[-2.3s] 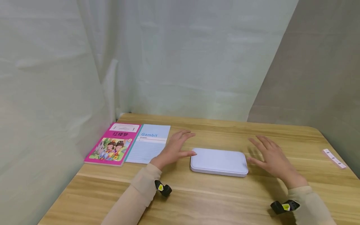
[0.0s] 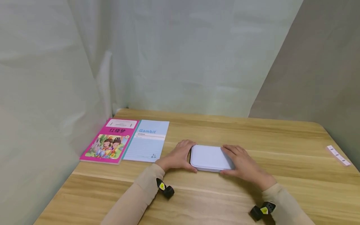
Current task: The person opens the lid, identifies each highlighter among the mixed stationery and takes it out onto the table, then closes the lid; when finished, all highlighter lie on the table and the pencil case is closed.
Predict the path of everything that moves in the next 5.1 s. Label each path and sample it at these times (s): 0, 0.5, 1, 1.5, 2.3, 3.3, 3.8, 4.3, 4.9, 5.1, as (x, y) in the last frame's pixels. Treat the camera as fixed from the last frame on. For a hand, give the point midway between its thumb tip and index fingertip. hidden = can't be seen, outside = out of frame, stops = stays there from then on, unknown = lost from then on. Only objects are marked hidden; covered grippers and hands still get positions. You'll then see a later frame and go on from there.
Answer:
pale lavender hinged pencil case: (218, 159) (218, 159) (218, 159) (218, 159) (220, 160) (220, 159) (220, 155) (221, 154) stops
right hand: (215, 160) (215, 160) (215, 161) (215, 161) (217, 159) (221, 145) (222, 138) (222, 135) (222, 132) (222, 131)

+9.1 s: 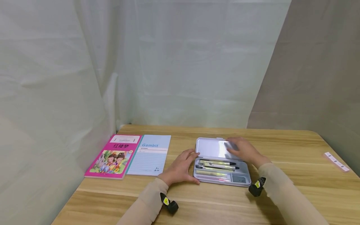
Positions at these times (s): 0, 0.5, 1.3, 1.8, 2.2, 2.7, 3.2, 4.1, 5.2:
pale yellow highlighter: (219, 166) (219, 166) (219, 166) (219, 166) (219, 166) (220, 167) (221, 167) (232, 162) (254, 159)
right hand: (221, 145) (224, 146) (231, 159) (227, 168) (226, 171) (226, 171) (228, 170) (240, 163) (263, 161)

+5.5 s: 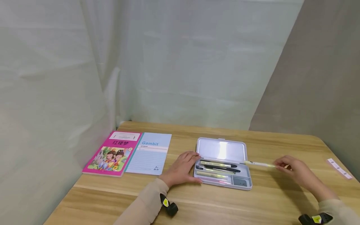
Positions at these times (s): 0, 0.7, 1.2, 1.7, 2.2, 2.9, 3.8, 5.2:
right hand: (269, 166) (274, 170) (274, 170) (273, 171) (274, 169) (270, 157) (243, 160) (220, 169)

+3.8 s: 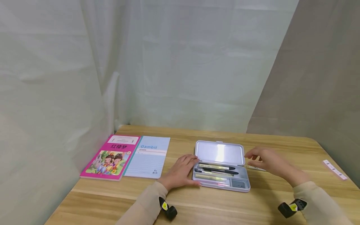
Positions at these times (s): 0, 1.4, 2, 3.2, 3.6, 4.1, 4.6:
pale yellow highlighter: (215, 166) (215, 167) (215, 167) (232, 160) (241, 159) (252, 161) (259, 162)
right hand: (241, 162) (219, 172) (220, 170) (240, 162) (250, 162) (260, 163) (267, 167)

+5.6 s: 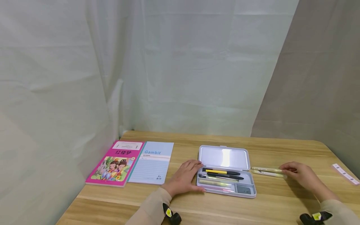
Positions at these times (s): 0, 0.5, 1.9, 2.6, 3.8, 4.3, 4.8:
right hand: (276, 172) (275, 172) (274, 163) (260, 165) (229, 183) stops

